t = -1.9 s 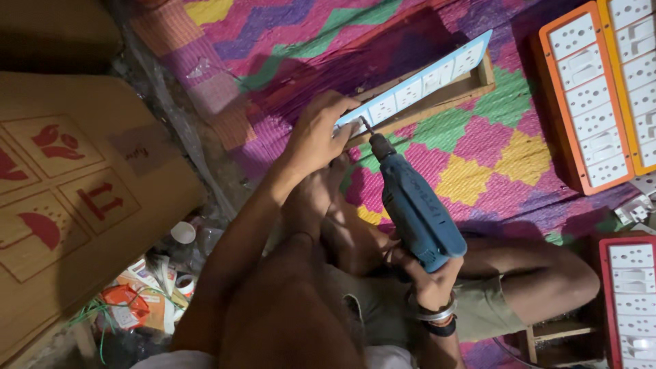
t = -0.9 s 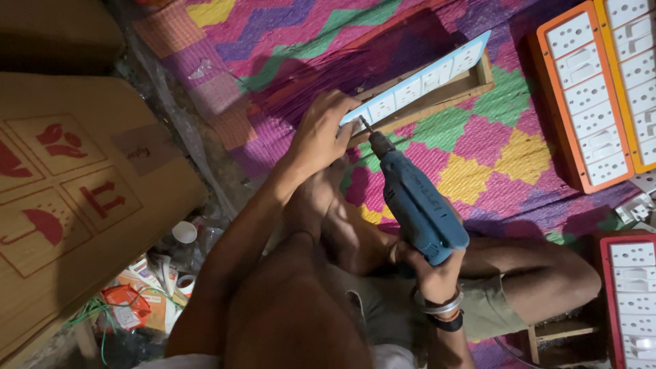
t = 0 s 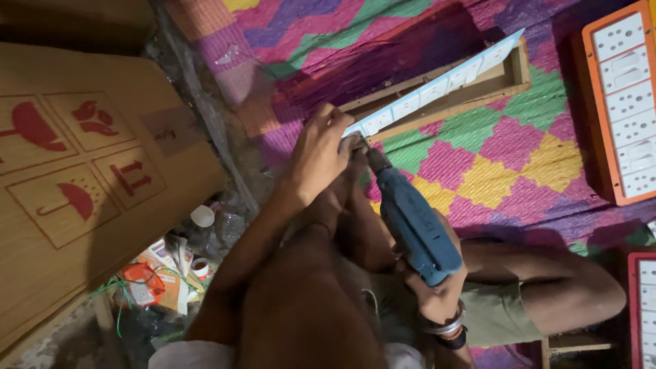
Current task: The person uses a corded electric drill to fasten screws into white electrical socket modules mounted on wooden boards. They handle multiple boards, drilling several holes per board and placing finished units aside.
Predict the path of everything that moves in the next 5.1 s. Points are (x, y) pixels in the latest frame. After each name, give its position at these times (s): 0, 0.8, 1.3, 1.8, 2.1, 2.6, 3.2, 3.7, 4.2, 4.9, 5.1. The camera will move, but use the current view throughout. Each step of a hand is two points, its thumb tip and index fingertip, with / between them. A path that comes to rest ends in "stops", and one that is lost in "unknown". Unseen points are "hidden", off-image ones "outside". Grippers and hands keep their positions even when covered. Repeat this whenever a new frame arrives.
blue corded electric drill: (416, 222) (424, 209) (428, 215) (414, 215) (413, 215) (509, 223) (536, 238) (543, 243) stops
light blue socket panel: (434, 89) (433, 82) (432, 83) (434, 84) (435, 83) (437, 69) (405, 40) (402, 102) (417, 94) (445, 87) (438, 90)
left hand: (350, 139)/(354, 118) (348, 134)/(361, 109) (343, 137)/(357, 106) (346, 136)/(348, 117) (346, 137)/(349, 115) (399, 95)/(397, 57) (378, 59)/outside (317, 110)/(330, 96) (340, 109)/(346, 96) (394, 133)/(367, 92) (392, 132)/(376, 76)
right hand: (405, 268)/(435, 215) (409, 255)/(426, 217) (404, 259)/(408, 227) (400, 260)/(426, 208) (398, 256)/(428, 207) (465, 256)/(470, 225) (489, 254)/(488, 229) (488, 252)/(488, 226) stops

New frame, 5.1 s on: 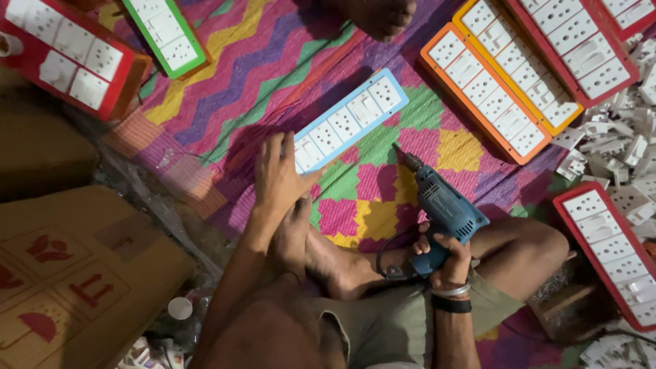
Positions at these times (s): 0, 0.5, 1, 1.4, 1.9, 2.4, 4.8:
blue corded electric drill: (447, 208) (462, 203) (444, 167) (448, 169) (452, 183) stops
left hand: (321, 168)/(289, 132) (320, 186)/(283, 140) (316, 187)/(280, 148) (314, 185)/(279, 150) (313, 187)/(274, 149) (327, 172)/(298, 138) (339, 63)/(324, 40)
right hand: (440, 237)/(434, 213) (463, 242)/(451, 214) (445, 189)/(442, 182) (442, 203)/(450, 203) (447, 205)/(458, 203) (396, 200)/(419, 172) outside

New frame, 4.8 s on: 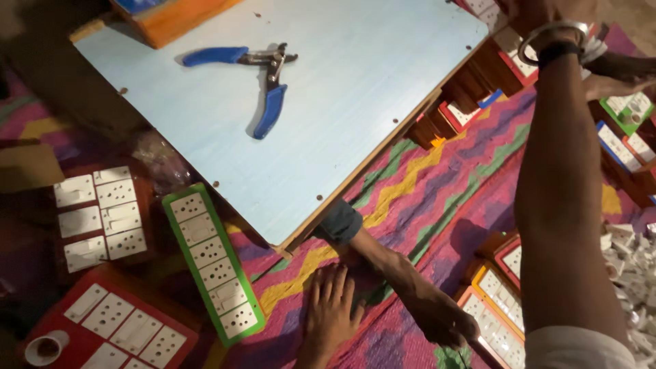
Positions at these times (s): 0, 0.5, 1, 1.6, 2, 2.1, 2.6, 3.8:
long red socket panel: (534, 319) (534, 319) (534, 319) (594, 348) outside outside outside outside
long brown wooden box: hidden hidden (514, 321) (549, 322) outside outside outside (378, 365)
left hand: (362, 301)/(348, 275) (365, 320)/(354, 286) (333, 312)/(326, 280) (359, 355)/(349, 321) outside outside outside outside/(392, 344)

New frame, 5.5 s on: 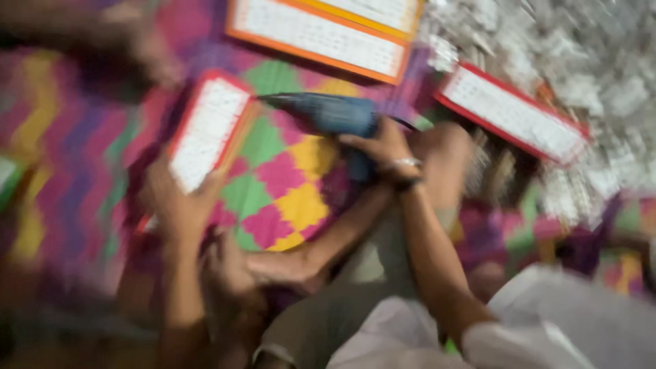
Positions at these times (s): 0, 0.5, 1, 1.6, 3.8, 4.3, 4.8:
blue corded electric drill: (341, 117) (325, 107) (318, 101) (326, 168) (295, 144) (289, 171) (288, 169)
right hand: (340, 138)/(352, 116) (323, 138)/(346, 101) (313, 148)/(333, 104) (329, 213)/(334, 175) (294, 189)/(303, 131) (295, 215)/(302, 157) (294, 216)/(299, 152)

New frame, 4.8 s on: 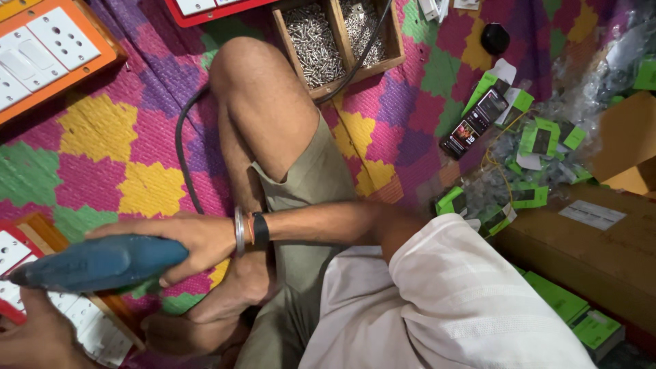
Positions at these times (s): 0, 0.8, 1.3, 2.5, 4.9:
blue corded electric drill: (100, 263) (146, 250) (153, 254) (160, 264) hidden
long red socket panel: hidden (43, 308) (44, 317) (55, 311) (46, 240)
right hand: (168, 284)/(102, 232) (197, 279)/(141, 221) (206, 279)/(144, 226) (210, 283)/(150, 236) unknown

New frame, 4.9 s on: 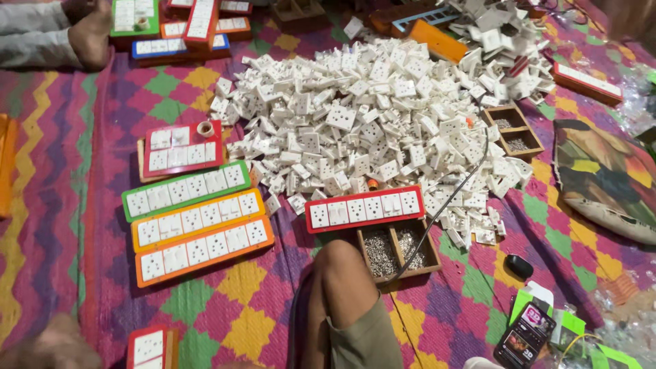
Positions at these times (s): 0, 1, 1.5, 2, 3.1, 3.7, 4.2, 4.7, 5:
long red socket panel: (149, 352) outside outside outside outside outside outside (154, 344) (148, 357)
left hand: (74, 315)/(65, 299) outside outside outside outside outside outside outside outside

